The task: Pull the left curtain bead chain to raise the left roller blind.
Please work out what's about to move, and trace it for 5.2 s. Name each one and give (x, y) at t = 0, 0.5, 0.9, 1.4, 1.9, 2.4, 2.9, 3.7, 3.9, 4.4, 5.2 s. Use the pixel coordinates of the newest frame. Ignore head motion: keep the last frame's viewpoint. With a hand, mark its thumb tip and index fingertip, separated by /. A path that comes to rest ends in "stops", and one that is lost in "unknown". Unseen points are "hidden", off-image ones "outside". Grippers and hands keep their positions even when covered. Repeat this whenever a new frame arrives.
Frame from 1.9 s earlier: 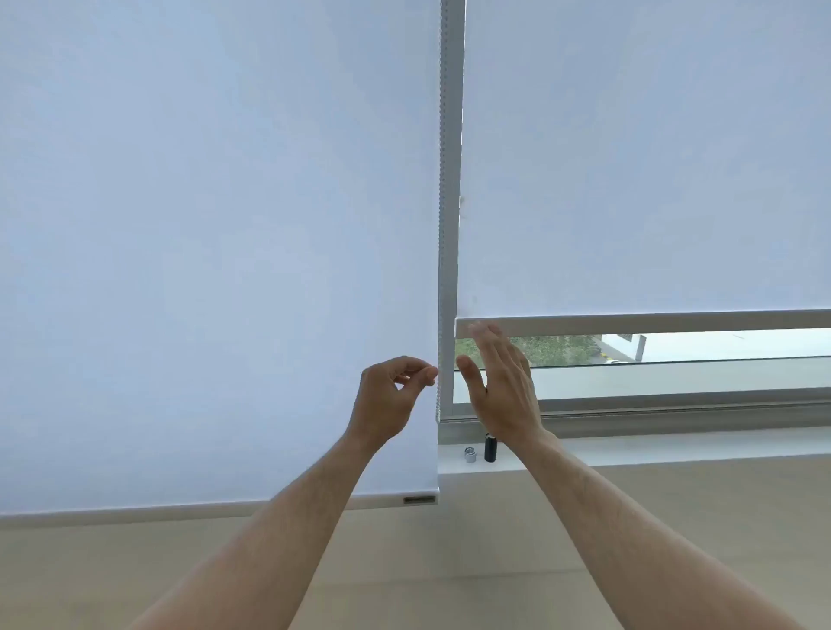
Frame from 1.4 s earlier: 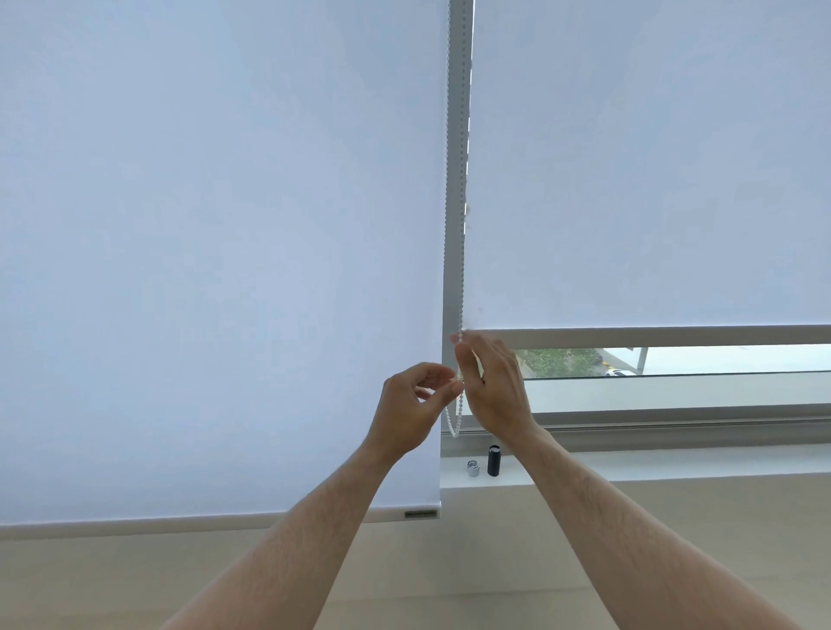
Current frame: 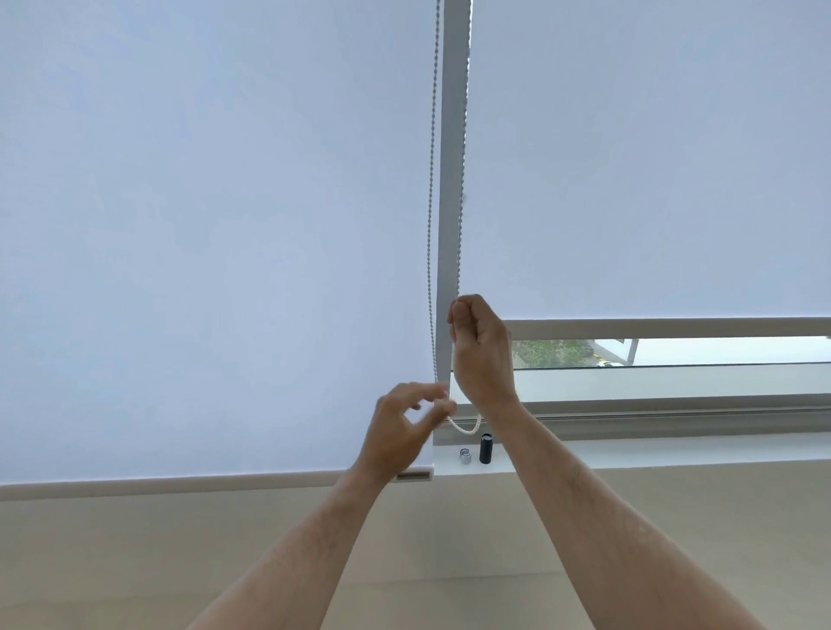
white roller blind: (218, 240) (213, 226) (204, 216) (197, 212) (203, 200) (205, 185) (210, 169) (221, 149) (228, 136) (225, 122) (207, 98)
white bead chain loop: (445, 240) (436, 238) (429, 235) (432, 238) (427, 234) (421, 226) (418, 221) (429, 214) (437, 209) (431, 210) (427, 208)
left hand: (451, 395)/(450, 386) (455, 316)/(459, 314) (441, 351)/(443, 356) (460, 395)/(460, 403) (429, 336)/(441, 342) (452, 302)/(455, 312) (456, 357)/(453, 367) (424, 298)/(440, 312) (459, 284)/(463, 285) (455, 326)/(460, 330) (440, 346)/(448, 356)
right hand: (459, 313)/(450, 330) (451, 374)/(443, 395) (456, 360)/(440, 362) (458, 263)/(439, 281) (450, 316)/(441, 340) (437, 363)/(423, 384) (462, 271)/(435, 287) (448, 313)/(439, 340) (449, 342)/(442, 367) (472, 309)/(449, 318) (448, 297)/(438, 313)

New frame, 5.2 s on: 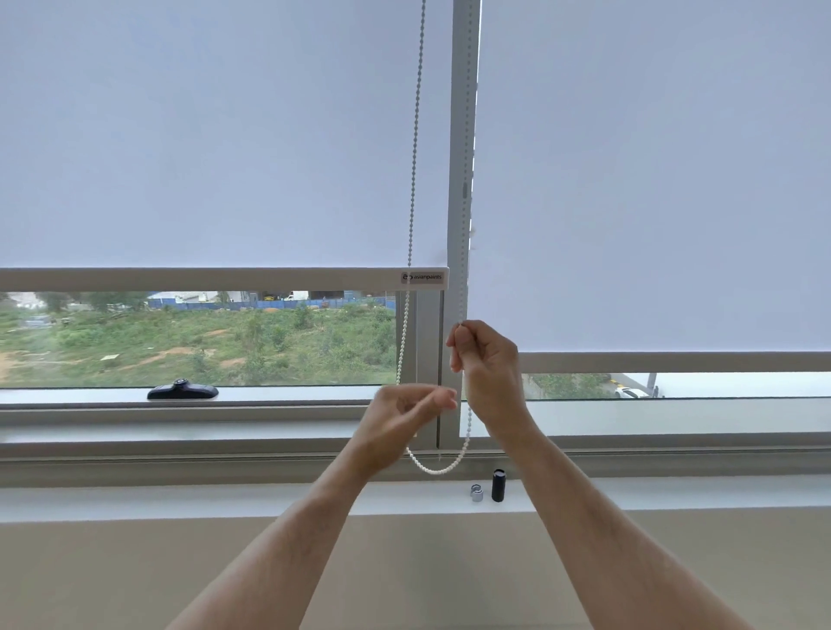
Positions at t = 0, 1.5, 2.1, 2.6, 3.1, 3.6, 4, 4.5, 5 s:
white roller blind: (225, 143) (205, 77) (207, 47) (210, 35) (211, 8) (227, 4) outside outside outside
white bead chain loop: (435, 244) (452, 227) (454, 224) (453, 221) (461, 222) (455, 235) (443, 220) (446, 198) (459, 181)
left hand: (448, 383)/(456, 393) (469, 406)/(469, 405) (459, 311)/(465, 315) (467, 349)/(464, 359) (476, 396)/(468, 408) (439, 270)/(447, 277) (445, 303)/(454, 314) (458, 339)/(464, 351) (411, 261)/(434, 273)
right hand: (457, 332)/(446, 349) (469, 272)/(457, 305) (450, 360)/(442, 387) (490, 297)/(462, 319) (465, 260)/(452, 280) (444, 307)/(437, 334) (433, 356)/(422, 384) (463, 205)/(438, 227) (463, 241)/(451, 261)

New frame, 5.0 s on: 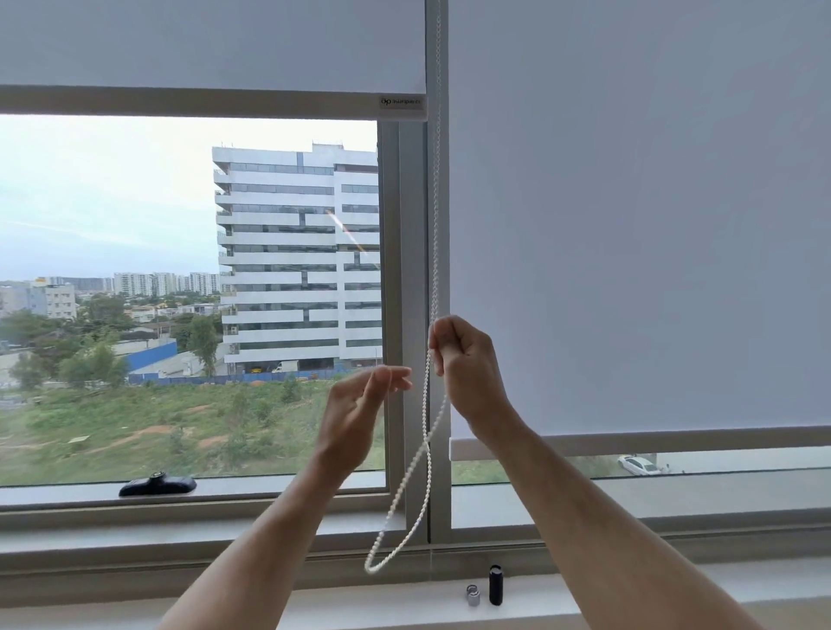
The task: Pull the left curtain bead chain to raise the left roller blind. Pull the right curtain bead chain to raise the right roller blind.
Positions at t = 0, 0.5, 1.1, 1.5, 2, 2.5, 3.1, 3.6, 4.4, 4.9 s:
white roller blind: (213, 58) outside outside outside outside outside outside outside outside outside
white bead chain loop: (435, 286) (426, 269) (430, 247) (435, 225) (424, 196) (423, 172) (443, 155) (460, 143) (423, 113) (424, 104)
left hand: (392, 362)/(416, 368) (431, 267)/(438, 288) (434, 314)/(444, 330) (424, 305)/(443, 331) (429, 151)/(444, 167) (434, 183)/(448, 194) (434, 272)/(446, 281) (423, 133)/(440, 156) (460, 169)/(465, 193) (474, 220)/(472, 246)
right hand: (441, 337)/(431, 356) (423, 386)/(412, 407) (455, 226)/(430, 254) (435, 221)/(417, 242) (436, 279)/(420, 298) (478, 212)/(434, 255) (437, 142)/(414, 149) (452, 198)/(428, 212) (491, 91)/(450, 143) (453, 105)/(424, 123)

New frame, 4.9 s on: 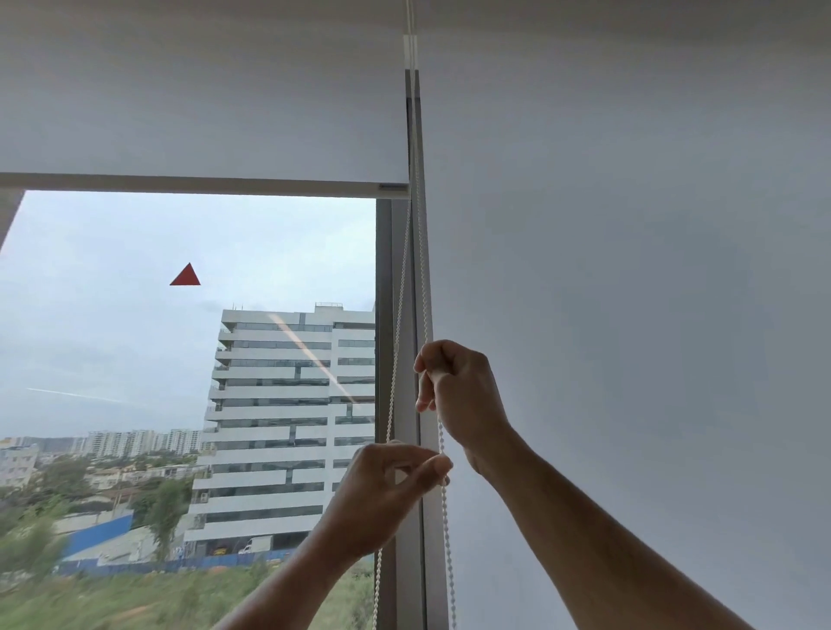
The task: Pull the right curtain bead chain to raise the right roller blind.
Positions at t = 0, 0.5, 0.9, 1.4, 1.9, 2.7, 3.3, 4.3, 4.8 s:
white roller blind: (204, 96) (213, 83) (212, 74) (197, 41) (192, 25) (184, 14) (193, 30) (192, 24) (178, 6)
white bead chain loop: (412, 357) (425, 345) (439, 341) (433, 320) (415, 304) (421, 306) (429, 317) (416, 311) (424, 295)
left hand: (454, 454)/(455, 468) (428, 348)/(436, 367) (447, 378)/(448, 391) (467, 431)/(464, 455) (407, 376)/(428, 402) (437, 402)/(442, 417) (450, 433)/(453, 454) (437, 326)/(448, 350) (456, 390)/(462, 416)
right hand: (433, 355)/(412, 373) (427, 410)/(413, 444) (462, 400)/(434, 435) (444, 330)/(427, 359) (431, 397)/(424, 428) (457, 351)/(439, 392) (443, 334)/(420, 350) (447, 356)/(420, 398) (429, 300)/(409, 319)

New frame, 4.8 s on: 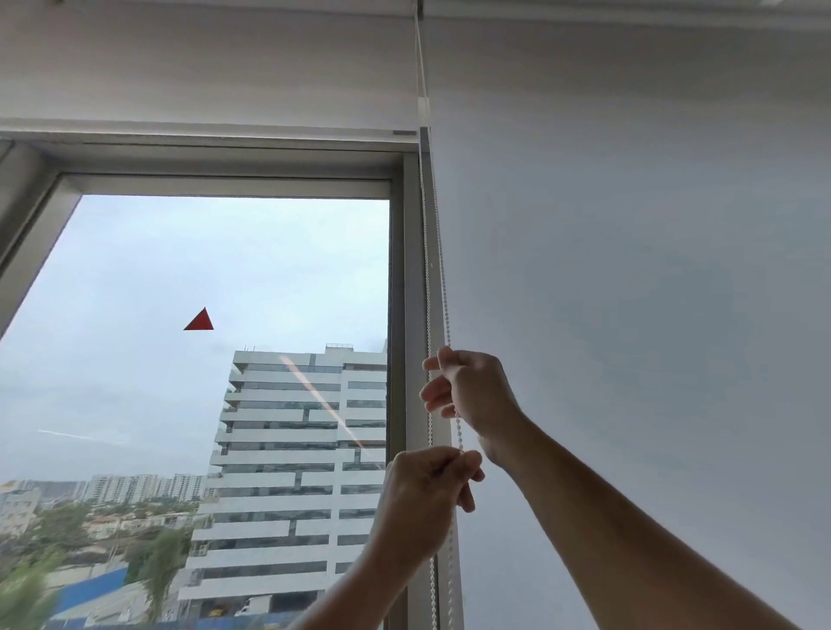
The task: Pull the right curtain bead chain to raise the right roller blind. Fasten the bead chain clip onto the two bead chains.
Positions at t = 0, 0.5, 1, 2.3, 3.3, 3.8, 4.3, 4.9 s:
white bead chain loop: (440, 344) (434, 337) (438, 336) (439, 581) outside outside outside outside
left hand: (475, 448)/(483, 478) (419, 413)/(448, 441) (445, 375)/(458, 384) outside outside outside outside outside
right hand: (445, 349)/(424, 369) (444, 374)/(424, 402) (440, 397)/(418, 437) outside outside outside outside outside

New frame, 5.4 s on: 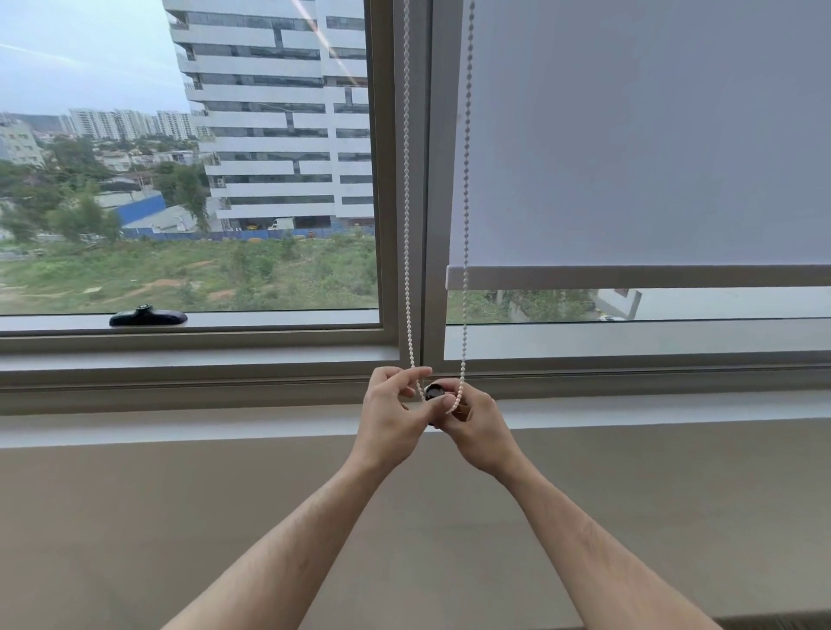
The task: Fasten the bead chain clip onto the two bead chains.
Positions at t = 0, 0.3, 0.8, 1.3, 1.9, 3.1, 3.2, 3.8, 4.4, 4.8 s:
white bead chain loop: (436, 214) (432, 220) (438, 222) (439, 222) (434, 225) (435, 222) (434, 225) (434, 247) (438, 238) (438, 231)
black chain clip body: (435, 400) (436, 410) (431, 430) (430, 422) (422, 410) (418, 382) (416, 382) (416, 381) (419, 394) (417, 401)
small clear clip cap: (460, 409) (460, 409) (460, 409) (460, 409) (460, 409) (460, 409) (460, 409) (457, 408) (439, 356) (432, 362)
left hand: (450, 397)/(433, 369) (454, 409)/(434, 368) (459, 425)/(449, 378) (447, 433)/(442, 387) (443, 428)/(438, 383) (439, 413)/(437, 375) (439, 413)/(436, 377) (440, 414)/(437, 376) (442, 415)/(443, 377) (443, 412)/(444, 374)
right hand: (429, 408)/(424, 393) (429, 418)/(423, 402) (428, 421)/(412, 399) (429, 422)/(424, 399) (424, 416)/(425, 394) (461, 412)/(474, 394) (460, 414)/(471, 395) (453, 414)/(454, 406) (442, 368)/(447, 355) (433, 376)/(436, 357)

